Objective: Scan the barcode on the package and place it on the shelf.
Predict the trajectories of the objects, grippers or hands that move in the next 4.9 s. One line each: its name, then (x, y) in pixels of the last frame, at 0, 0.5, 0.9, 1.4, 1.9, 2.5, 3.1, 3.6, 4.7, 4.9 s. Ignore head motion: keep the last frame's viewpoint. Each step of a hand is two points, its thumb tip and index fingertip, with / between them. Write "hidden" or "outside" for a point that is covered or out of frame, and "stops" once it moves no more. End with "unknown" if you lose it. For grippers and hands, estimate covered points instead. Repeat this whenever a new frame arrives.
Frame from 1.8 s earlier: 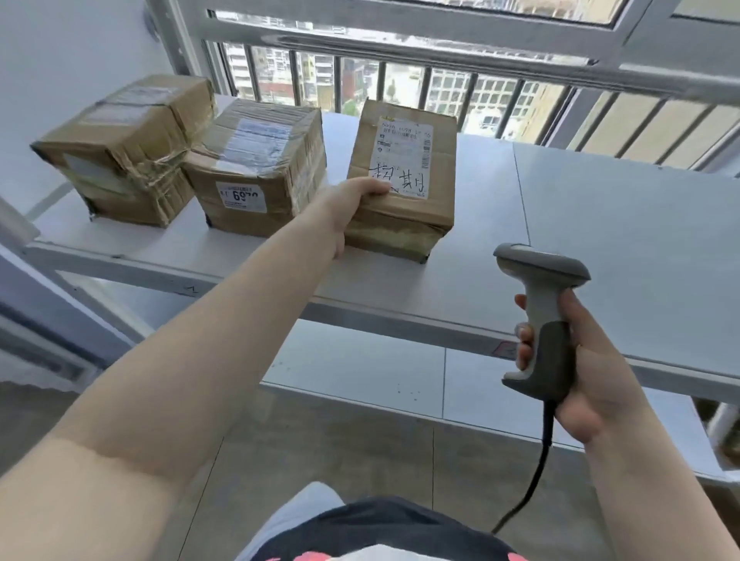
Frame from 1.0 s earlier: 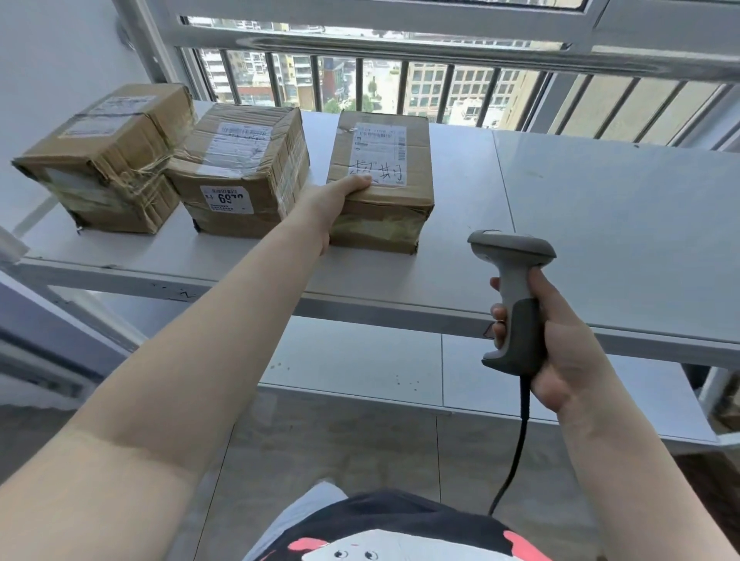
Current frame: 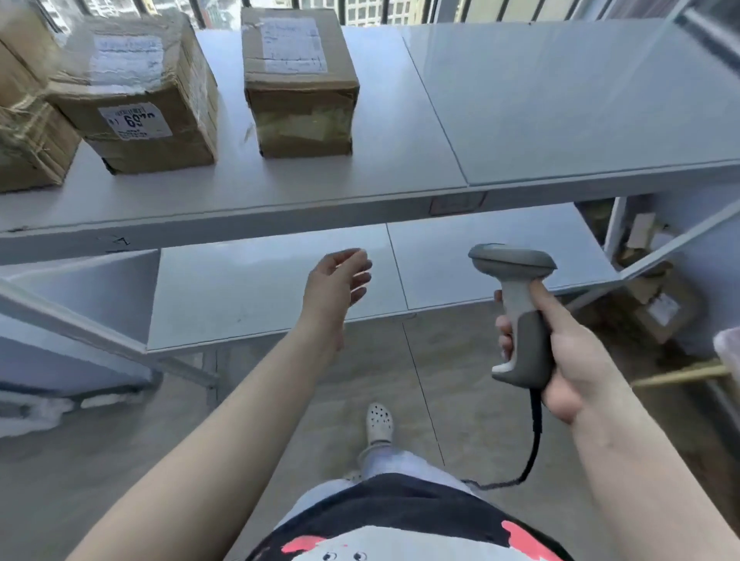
gray corded barcode scanner: (520, 309) (721, 539) outside outside outside hidden hidden hidden hidden hidden
left hand: (361, 254)/(363, 255) (483, 384)/(482, 388) (693, 513)/(688, 513) outside outside outside outside outside outside outside
right hand: (531, 278)/(494, 294) outside/(681, 496) outside outside unknown

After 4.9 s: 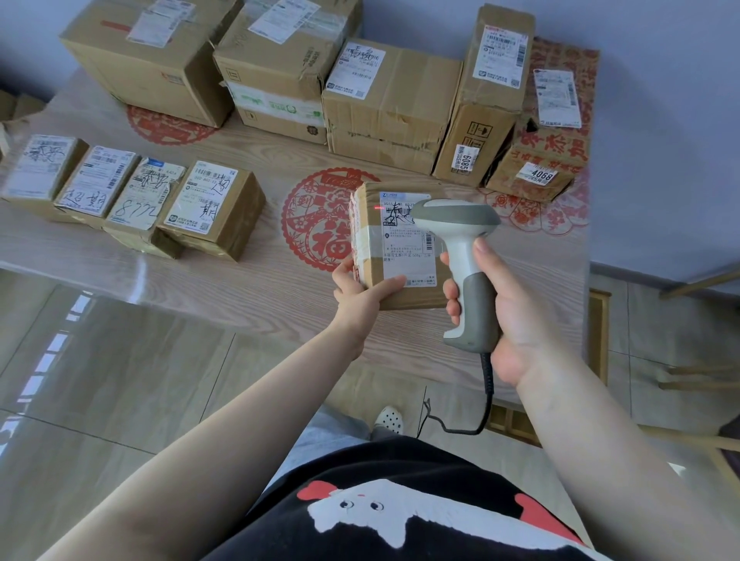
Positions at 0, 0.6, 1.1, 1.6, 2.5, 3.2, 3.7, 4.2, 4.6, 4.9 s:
gray corded barcode scanner: (466, 270) (465, 269) (395, 298) (177, 386) outside outside outside outside outside outside
cardboard box with 5144 sticker: (399, 244) (394, 243) (300, 268) (70, 358) outside outside hidden outside outside outside
left hand: (408, 278)/(357, 258) (403, 278)/(354, 260) (306, 304)/(262, 295) (68, 410)/(40, 397) outside outside outside outside unknown
right hand: (473, 235)/(438, 257) (475, 234)/(436, 256) (395, 265)/(368, 289) (165, 351)/(151, 377) outside outside outside outside outside outside

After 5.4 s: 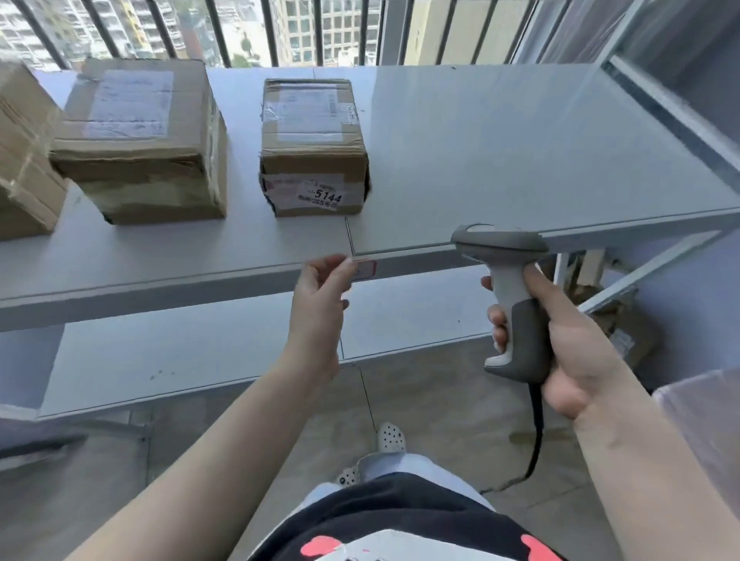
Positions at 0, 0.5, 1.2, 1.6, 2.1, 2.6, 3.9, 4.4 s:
gray corded barcode scanner: (512, 297) (658, 448) outside hidden hidden hidden hidden hidden
left hand: (349, 262)/(347, 259) (490, 348)/(491, 356) outside outside outside outside outside outside
right hand: (526, 263)/(481, 280) (680, 415)/(616, 413) outside unknown

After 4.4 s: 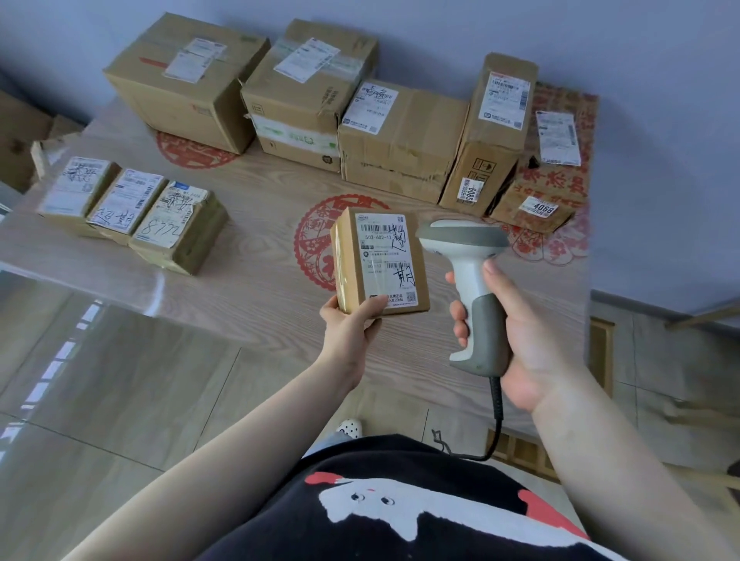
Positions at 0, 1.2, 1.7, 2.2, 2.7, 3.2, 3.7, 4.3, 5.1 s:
gray corded barcode scanner: (474, 293) (465, 321) (399, 369) (135, 438) outside outside outside outside outside
small brown box with handwritten white label: (380, 261) (381, 281) (248, 371) outside outside outside outside outside outside
left hand: (388, 301)/(354, 294) (394, 324)/(352, 312) (266, 416)/(242, 409) outside outside outside outside outside outside
right hand: (483, 259)/(444, 278) (478, 288)/(433, 306) (393, 339)/(370, 363) (107, 414)/(110, 442) outside outside outside outside outside

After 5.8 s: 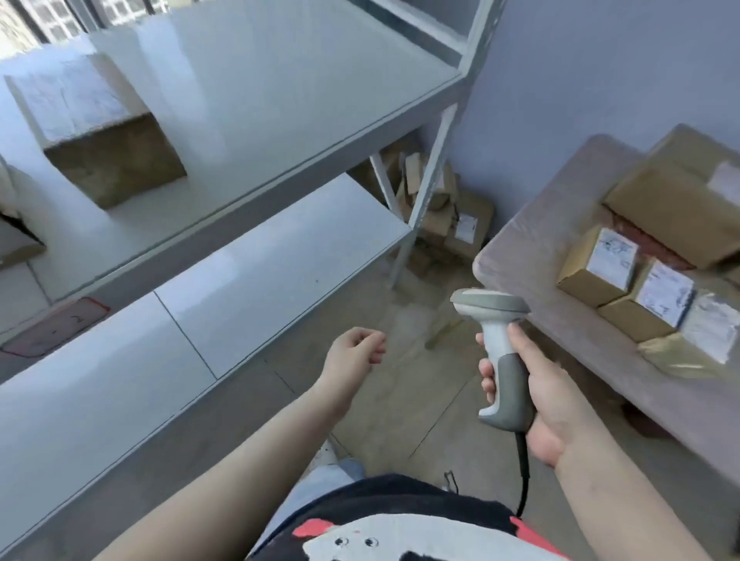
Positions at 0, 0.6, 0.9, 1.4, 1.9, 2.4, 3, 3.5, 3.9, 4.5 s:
gray corded barcode scanner: (499, 353) outside outside outside outside outside outside outside outside outside
small yellow-taped box marked 8772: (697, 337) (697, 337) (697, 337) (698, 334) (724, 368) outside outside outside outside outside
left hand: (378, 337)/(383, 342) (643, 449)/(644, 456) (739, 446)/(738, 453) outside/(658, 335) outside/(703, 374) outside outside outside outside outside
right hand: (507, 321)/(473, 337) outside outside outside outside outside outside outside outside outside

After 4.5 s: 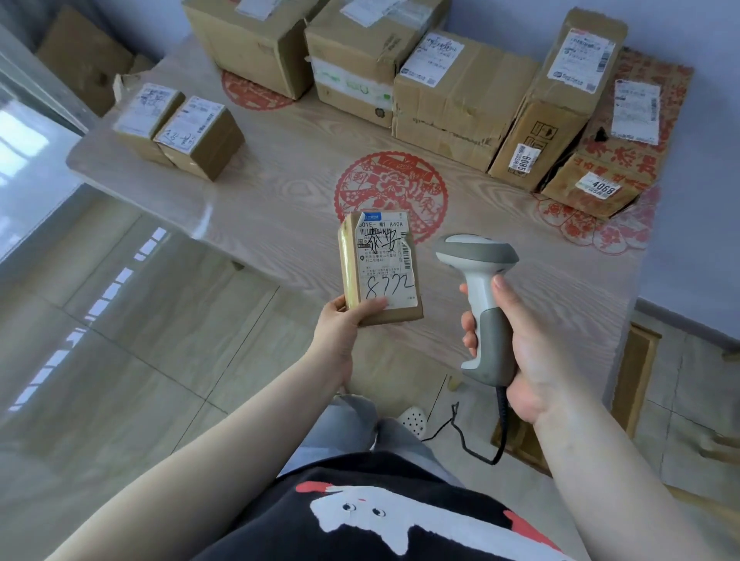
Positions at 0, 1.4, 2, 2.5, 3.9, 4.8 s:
gray corded barcode scanner: (484, 304) outside outside outside outside outside
small yellow-taped box marked 8772: (382, 266) outside outside outside outside outside
left hand: (388, 299)/(377, 295) outside outside outside outside outside
right hand: (495, 274)/(455, 289) outside outside outside outside outside

